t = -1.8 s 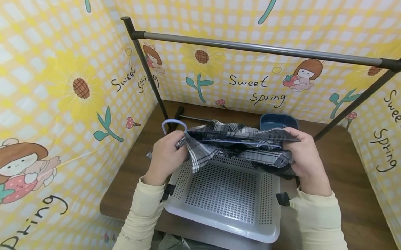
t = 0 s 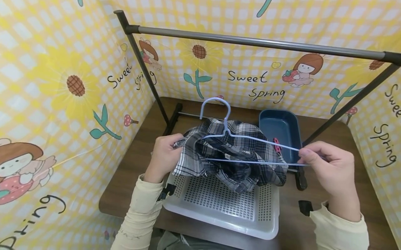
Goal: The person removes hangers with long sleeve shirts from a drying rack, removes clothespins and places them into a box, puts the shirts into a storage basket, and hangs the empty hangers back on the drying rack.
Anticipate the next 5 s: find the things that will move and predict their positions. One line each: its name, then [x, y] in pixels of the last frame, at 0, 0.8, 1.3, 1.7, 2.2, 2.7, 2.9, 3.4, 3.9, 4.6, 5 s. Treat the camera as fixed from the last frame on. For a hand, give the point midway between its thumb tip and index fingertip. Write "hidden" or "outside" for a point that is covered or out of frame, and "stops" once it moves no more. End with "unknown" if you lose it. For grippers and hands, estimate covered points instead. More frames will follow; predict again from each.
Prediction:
black and gray plaid shirt: [232, 154] [231, 153] [229, 152] [230, 151] [231, 151] [231, 152] [228, 149] [228, 151] [223, 149] [228, 152] [227, 152]
light blue wire hanger: [231, 147] [247, 144] [279, 131] [336, 94] [323, 105] [306, 101] stops
left hand: [177, 146] [177, 140] [175, 139] [178, 141] [179, 142] [182, 142] [180, 143] [179, 145] [177, 138] [188, 151] [192, 149]
right hand: [292, 152] [311, 154] [344, 147] [376, 139] [361, 139] [283, 152] [242, 168] [239, 167] [247, 155] [248, 158] [241, 157]

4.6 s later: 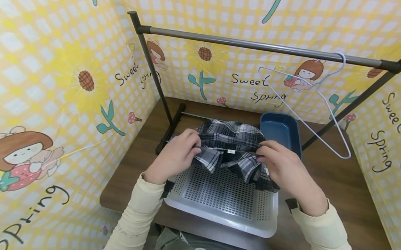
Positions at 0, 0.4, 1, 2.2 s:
black and gray plaid shirt: [232, 151] [232, 151] [235, 151] [242, 146]
left hand: [193, 149] [198, 147] [211, 143] [224, 148]
right hand: [251, 157] [245, 156] [249, 149] [249, 144]

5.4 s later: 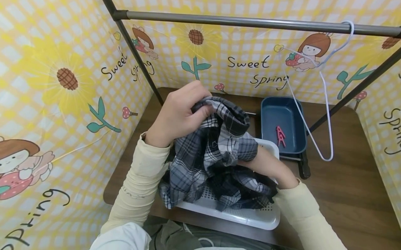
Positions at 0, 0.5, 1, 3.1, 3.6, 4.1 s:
black and gray plaid shirt: [213, 156] [221, 161] [225, 161] [247, 161] [249, 153] [235, 146]
left hand: [205, 104] [220, 113] [226, 125] [196, 160] [208, 168] [172, 118]

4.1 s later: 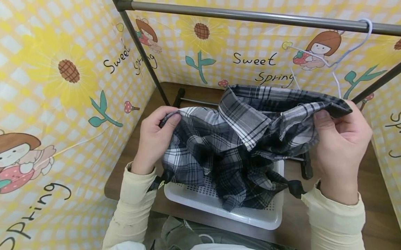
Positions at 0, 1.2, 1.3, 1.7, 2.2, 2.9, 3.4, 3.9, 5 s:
black and gray plaid shirt: [241, 146] [229, 147] [227, 147] [227, 139] [228, 135] [227, 146] [244, 156] [237, 154] [229, 172]
left hand: [177, 115] [198, 119] [196, 119] [186, 99] [177, 94] [172, 103] [189, 122] [193, 121] [197, 143]
right hand: [308, 107] [270, 132] [278, 128] [291, 97] [295, 102] [293, 110] [303, 123] [281, 127] [256, 155]

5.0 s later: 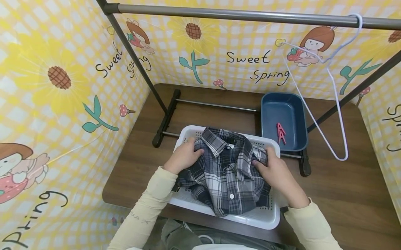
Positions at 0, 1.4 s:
left hand: [192, 144] [215, 178]
right hand: [252, 154] [227, 175]

